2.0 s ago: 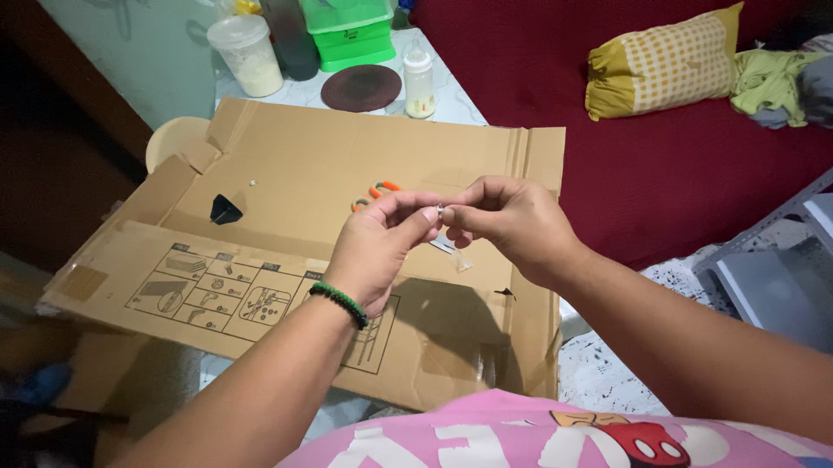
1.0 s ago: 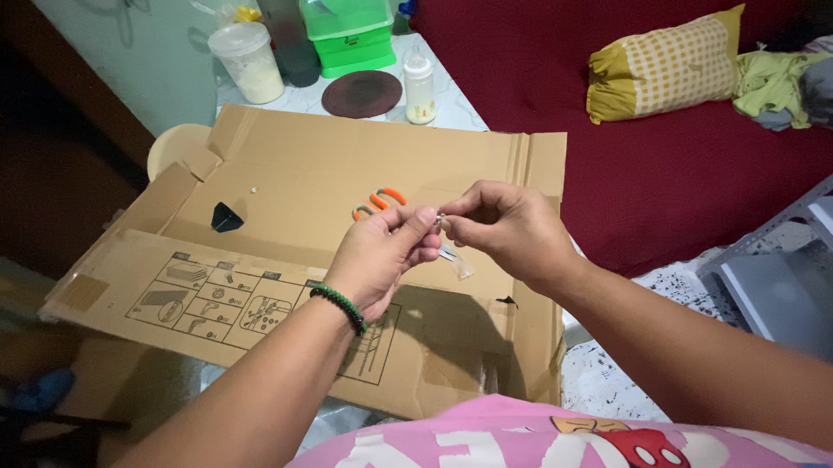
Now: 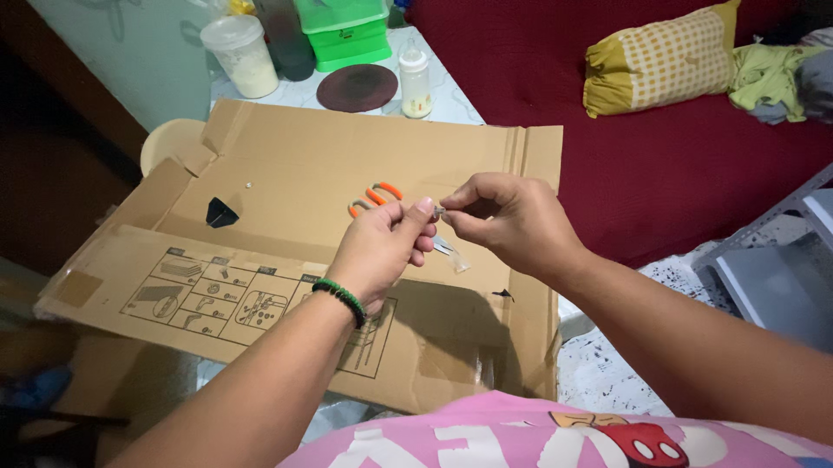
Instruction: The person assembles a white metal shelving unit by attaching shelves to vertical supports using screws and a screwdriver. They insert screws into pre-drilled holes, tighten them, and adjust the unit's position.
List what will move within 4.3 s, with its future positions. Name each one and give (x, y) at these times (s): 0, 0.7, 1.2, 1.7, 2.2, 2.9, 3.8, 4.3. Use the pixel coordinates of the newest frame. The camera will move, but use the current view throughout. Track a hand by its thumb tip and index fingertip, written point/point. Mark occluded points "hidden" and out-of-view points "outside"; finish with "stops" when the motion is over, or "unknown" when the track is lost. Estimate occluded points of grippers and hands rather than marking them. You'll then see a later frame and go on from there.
small silver bolt: (435, 211) (440, 216) (436, 219) (437, 208) (442, 211) hidden (449, 193) (447, 175)
small silver nut: (440, 209) (442, 215) (440, 217) (442, 208) hidden hidden (450, 193) (448, 175)
left hand: (427, 200)/(435, 226) (432, 218)/(433, 216) (428, 215)/(436, 224) (425, 202)/(434, 200) (433, 210)/(437, 207) (434, 223)/(425, 226) (443, 204)/(446, 191) (441, 186)/(433, 164)
right hand: (451, 214)/(454, 207) (451, 220)/(450, 219) (451, 225)/(451, 221) (456, 208)/(457, 207) (456, 208)/(458, 214) (448, 221)/(446, 223) (468, 193)/(466, 194) (468, 181)/(458, 173)

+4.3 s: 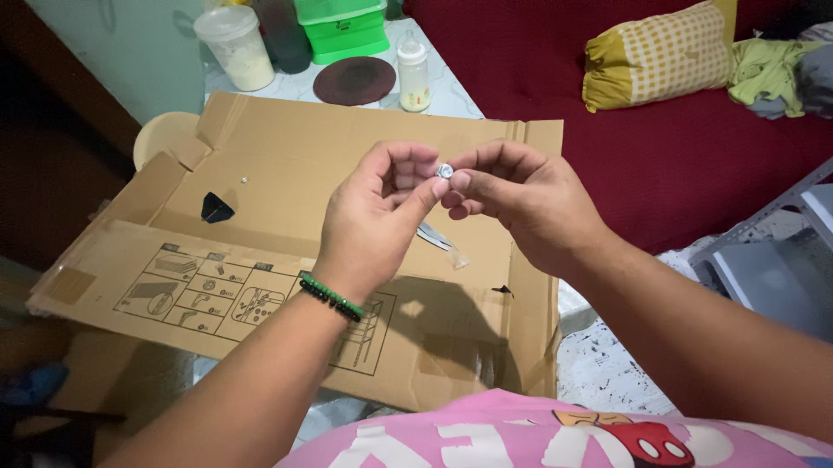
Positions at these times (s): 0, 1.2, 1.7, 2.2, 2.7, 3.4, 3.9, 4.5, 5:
small silver bolt: (445, 170) (448, 172) (436, 184) (424, 196) (425, 195) (425, 194) (511, 201) (641, 212) hidden
small silver nut: (446, 170) (451, 172) (439, 183) (427, 195) hidden hidden hidden (656, 209) hidden
left hand: (440, 181)/(432, 159) (436, 172)/(430, 160) (422, 177)/(425, 198) (407, 182)/(421, 219) (407, 193)/(405, 212) (414, 182)/(422, 203) (491, 164)/(498, 201) (631, 186)/(628, 240) (789, 237)/(776, 274)
right hand: (467, 176)/(457, 168) (460, 184)/(447, 167) (447, 191)/(443, 184) (433, 200)/(428, 192) (428, 202)/(429, 212) (431, 203)/(431, 191) (512, 195)/(514, 197) (676, 221)/(652, 212) (796, 252)/(772, 250)

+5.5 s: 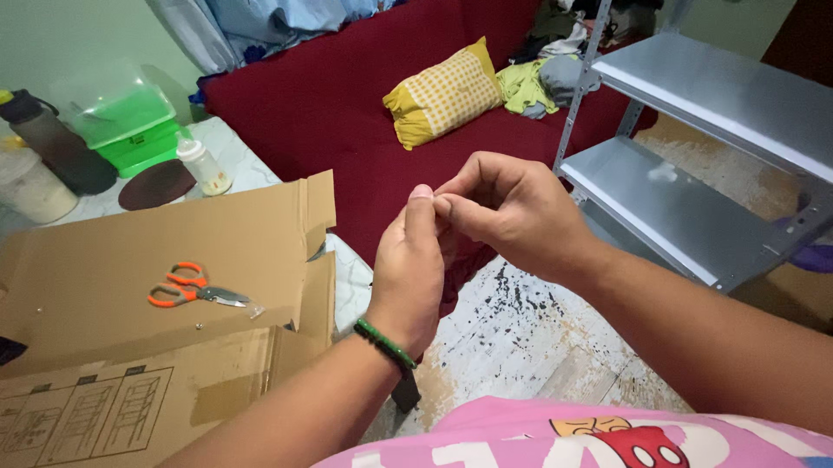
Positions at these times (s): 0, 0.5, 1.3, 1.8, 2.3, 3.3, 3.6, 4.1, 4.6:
left hand: (420, 192)/(465, 201) (435, 167)/(461, 183) (383, 179)/(417, 203) (355, 208)/(349, 228) (298, 243)/(328, 273) (273, 233)/(301, 259) (286, 225)/(314, 252) (299, 221)/(325, 250) (291, 229)/(312, 250)
right hand: (444, 202)/(444, 203) (457, 159)/(451, 179) (400, 175)/(398, 185) (375, 204)/(371, 213) (315, 251)/(320, 251) (284, 248)/(287, 240) (300, 237)/(305, 240) (316, 226)/(325, 238) (316, 229)/(321, 237)

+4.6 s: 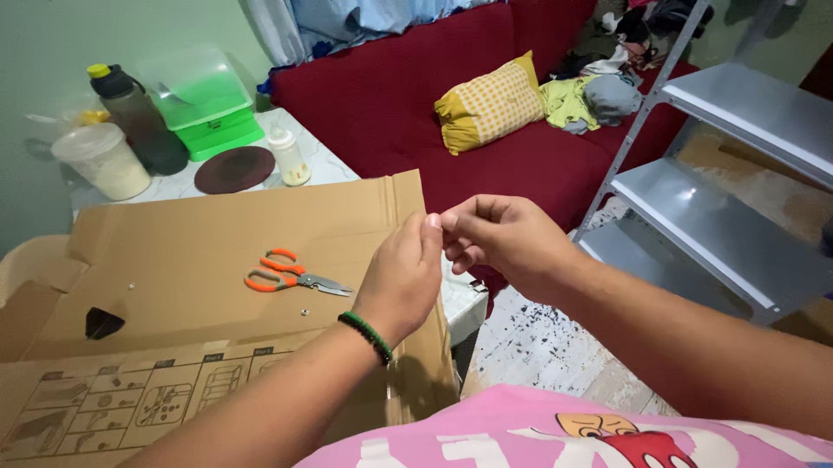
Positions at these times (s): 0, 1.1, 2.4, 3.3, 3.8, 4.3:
small silver bolt: hidden (418, 224) hidden hidden hidden (352, 260)
small silver nut: hidden (421, 224) hidden hidden hidden (360, 247)
left hand: (432, 217)/(436, 238) (404, 215)/(416, 234) (395, 221)/(406, 238) (367, 232)/(374, 247) (348, 235)/(364, 257) (344, 260)/(350, 278)
right hand: (448, 218)/(446, 227) (430, 225)/(421, 225) (416, 224)/(415, 244) (385, 235)/(388, 251) (368, 247)/(369, 241) (364, 251)/(367, 242)

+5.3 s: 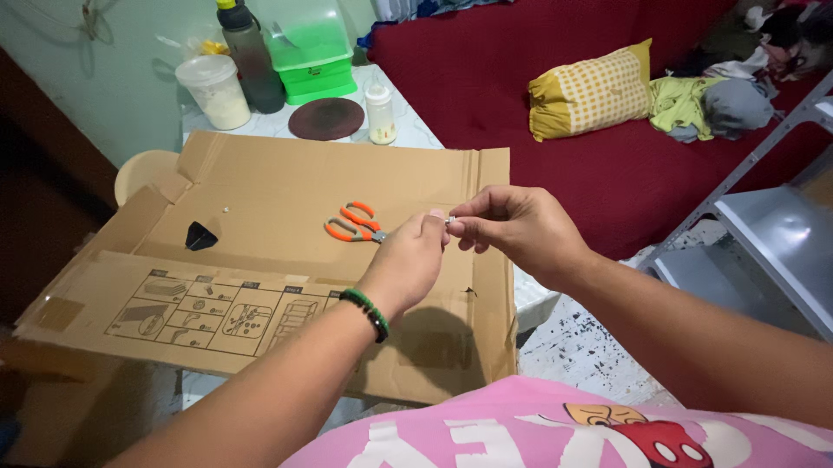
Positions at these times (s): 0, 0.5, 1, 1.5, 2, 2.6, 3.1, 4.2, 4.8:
left hand: (433, 216)/(442, 246) (439, 208)/(443, 239) (441, 209)/(450, 239) (446, 205)/(453, 227) (448, 206)/(446, 226) (446, 206)/(448, 225) (454, 213)/(458, 226) (459, 209)/(464, 223) (439, 257)/(444, 280)
right hand: (456, 223)/(455, 222) (462, 222)/(456, 208) (468, 220)/(462, 213) (469, 214)/(463, 221) (470, 212)/(459, 225) (462, 216)/(458, 217) (467, 221)/(473, 214) (472, 198)/(478, 217) (450, 255)/(443, 251)

